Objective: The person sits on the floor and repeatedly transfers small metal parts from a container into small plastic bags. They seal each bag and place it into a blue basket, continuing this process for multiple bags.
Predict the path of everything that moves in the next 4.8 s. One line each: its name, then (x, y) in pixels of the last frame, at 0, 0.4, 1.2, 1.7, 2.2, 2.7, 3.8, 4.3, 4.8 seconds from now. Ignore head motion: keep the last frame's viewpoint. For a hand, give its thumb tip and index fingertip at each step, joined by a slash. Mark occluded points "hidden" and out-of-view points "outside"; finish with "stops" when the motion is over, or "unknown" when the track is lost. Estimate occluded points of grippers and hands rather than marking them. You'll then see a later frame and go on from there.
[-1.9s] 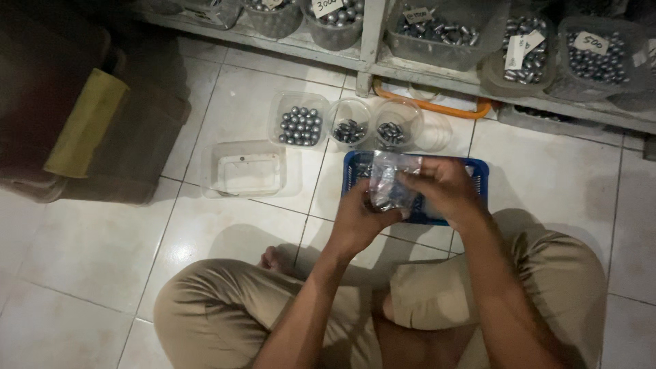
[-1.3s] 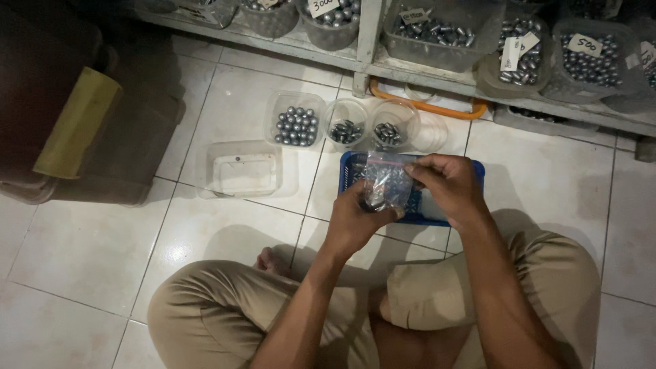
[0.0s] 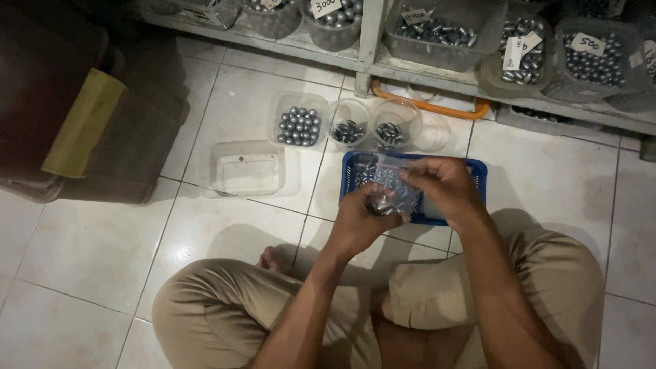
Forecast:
clear zip bag of metal parts: (394, 188) (395, 189) (400, 194) (398, 201) (375, 183) (364, 176) (365, 161) stops
left hand: (402, 218)/(394, 199) (405, 221)/(396, 200) (405, 229)/(403, 209) (405, 228)/(398, 208) (377, 197)/(371, 182) (355, 210)/(358, 182) (369, 209)/(364, 177) (381, 220)/(377, 201) (388, 220)/(384, 208)
right hand: (402, 172)/(399, 172) (404, 173)/(403, 172) (402, 178)/(399, 175) (395, 181)/(390, 172) (395, 178)/(393, 172) (378, 164)/(370, 159) (431, 204)/(440, 197) (446, 201)/(441, 203) (465, 187)/(463, 191)

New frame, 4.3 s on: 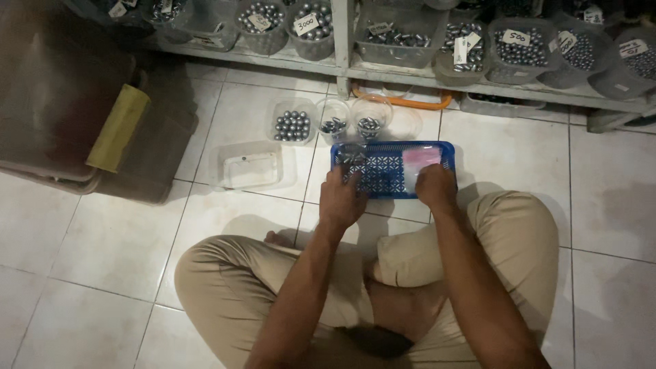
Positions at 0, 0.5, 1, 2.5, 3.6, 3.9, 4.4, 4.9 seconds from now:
clear zip bag with pink seal: hidden (423, 166) (375, 153) (352, 144) (349, 156) stops
left hand: (364, 192)/(360, 177) (369, 190)/(365, 180) (352, 164)/(355, 151) (347, 151)/(345, 146) (362, 176)/(350, 123) (362, 172)/(351, 132) (363, 170)/(352, 141) (365, 167)/(347, 141)
right hand: (422, 178)/(419, 182) (434, 162)/(433, 166) (393, 156)/(396, 137) (358, 148)/(364, 143) (358, 161)/(353, 154) (358, 159)/(352, 152) (364, 170)/(360, 152) (360, 151)/(356, 151)

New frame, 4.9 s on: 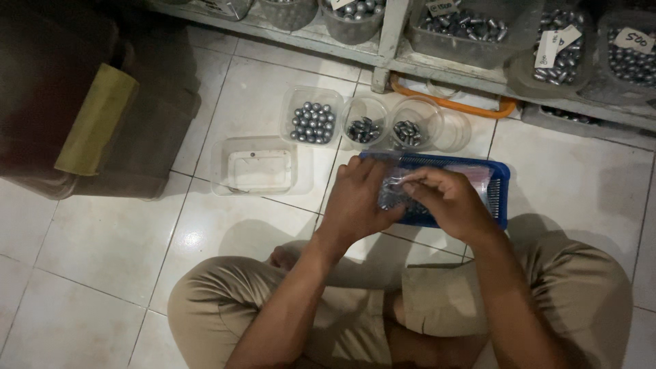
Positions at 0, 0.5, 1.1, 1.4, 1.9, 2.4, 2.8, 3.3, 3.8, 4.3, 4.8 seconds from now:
clear zip bag with pink seal: (394, 191) (392, 193) (400, 171) (397, 174) (390, 194) (371, 172) (344, 159) (335, 154) (332, 149) (331, 149) (356, 158)
left hand: (411, 207)/(391, 169) (409, 209)/(396, 164) (373, 176)/(374, 146) (386, 192)/(368, 137) (402, 208)/(398, 179) (390, 183)/(384, 167) (359, 168)/(354, 152) (350, 157)/(343, 142) (347, 154)/(338, 139) (347, 152)/(338, 135) (365, 163)/(360, 147)
right hand: (407, 185)/(401, 181) (403, 204)/(393, 201) (428, 186)/(421, 159) (426, 189)/(417, 173) (392, 216)/(383, 191) (411, 188)/(408, 168) (401, 129)/(387, 122) (363, 123)/(363, 124) (362, 122)/(365, 123) (359, 107)/(355, 106) (400, 150)/(395, 146)

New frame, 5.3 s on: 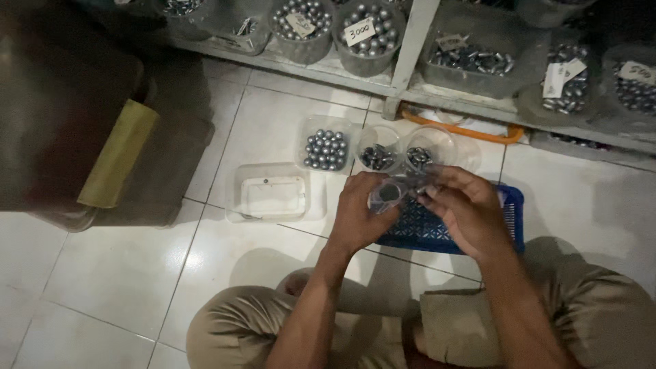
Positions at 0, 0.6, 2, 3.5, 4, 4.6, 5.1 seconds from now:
clear zip bag with pink seal: (386, 196) (399, 206) (384, 204) (379, 204) (383, 198) (378, 199) (347, 187)
handful of small metal parts: (427, 191) (410, 201) hidden hidden hidden hidden hidden
left hand: (396, 203)/(391, 183) (419, 225)/(401, 189) (360, 176)/(375, 185) (357, 174)/(379, 186) (356, 173)/(378, 183) (356, 173)/(390, 181) (320, 164)/(344, 176)
right hand: (433, 186)/(428, 172) (416, 209)/(414, 173) (392, 219)/(393, 219) (390, 216)/(388, 219) (405, 208)/(400, 206) (379, 222)/(373, 213) (399, 147)/(389, 143)

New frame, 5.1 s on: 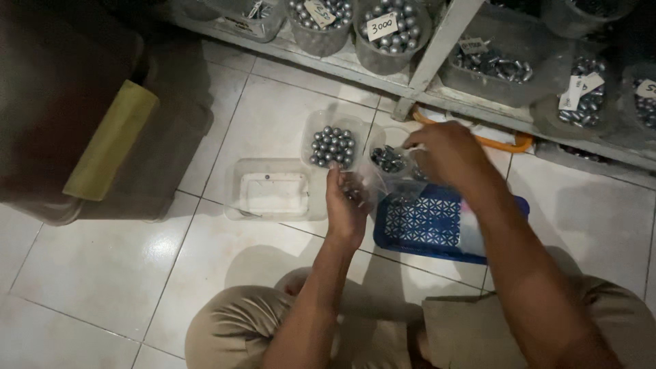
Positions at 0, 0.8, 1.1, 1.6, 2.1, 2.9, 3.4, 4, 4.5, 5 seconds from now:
clear zip bag with pink seal: (361, 189) (364, 185) (364, 187) (364, 188) (368, 189) (385, 191) (398, 200) (407, 204) (408, 206) (363, 193)
handful of small metal parts: hidden hidden hidden hidden hidden (421, 181) (440, 199) (440, 204) hidden hidden
left hand: (334, 163)/(357, 177) (341, 149)/(357, 165) (343, 155)/(359, 167) (344, 157)/(360, 170) (346, 159)/(362, 175) (367, 158)/(379, 179) (384, 166)/(395, 182) (396, 175)/(411, 187) (398, 174)/(414, 176) (349, 163)/(367, 163)
right hand: (418, 151)/(407, 146) (385, 158)/(389, 161) (383, 152)/(389, 155) (389, 161)/(387, 158) (383, 165)/(389, 168) (433, 185)/(425, 171) (433, 207)/(435, 186) (439, 215)/(430, 200) (436, 221)/(426, 197) (457, 190)/(446, 171)

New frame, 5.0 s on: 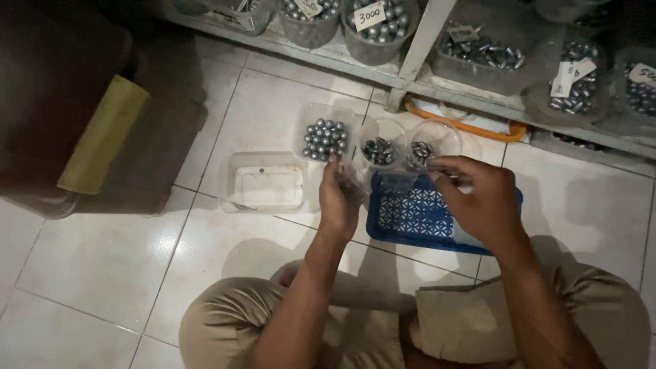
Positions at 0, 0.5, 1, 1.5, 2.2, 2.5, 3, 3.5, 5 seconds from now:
clear zip bag with pink seal: (353, 183) (352, 184) (352, 182) (354, 182) (363, 182) (367, 183) (374, 184) (373, 188) (357, 183)
handful of small metal parts: hidden hidden hidden hidden (399, 160) (406, 167) (402, 178) (396, 188) hidden
left hand: (338, 154)/(356, 154) (339, 158)/(356, 172) (335, 151)/(357, 155) (337, 150)/(359, 155) (345, 148)/(365, 159) (349, 147)/(369, 164) (365, 165)/(368, 172) (360, 151)/(373, 171) (339, 151)/(362, 159)
right hand: (442, 179)/(431, 160) (385, 144)/(385, 143) (374, 141)/(376, 149) (367, 136)/(373, 139) (399, 168)/(398, 159) (400, 176)/(408, 163) (396, 187)/(401, 168) (401, 196)/(390, 183) (403, 144)/(392, 142)

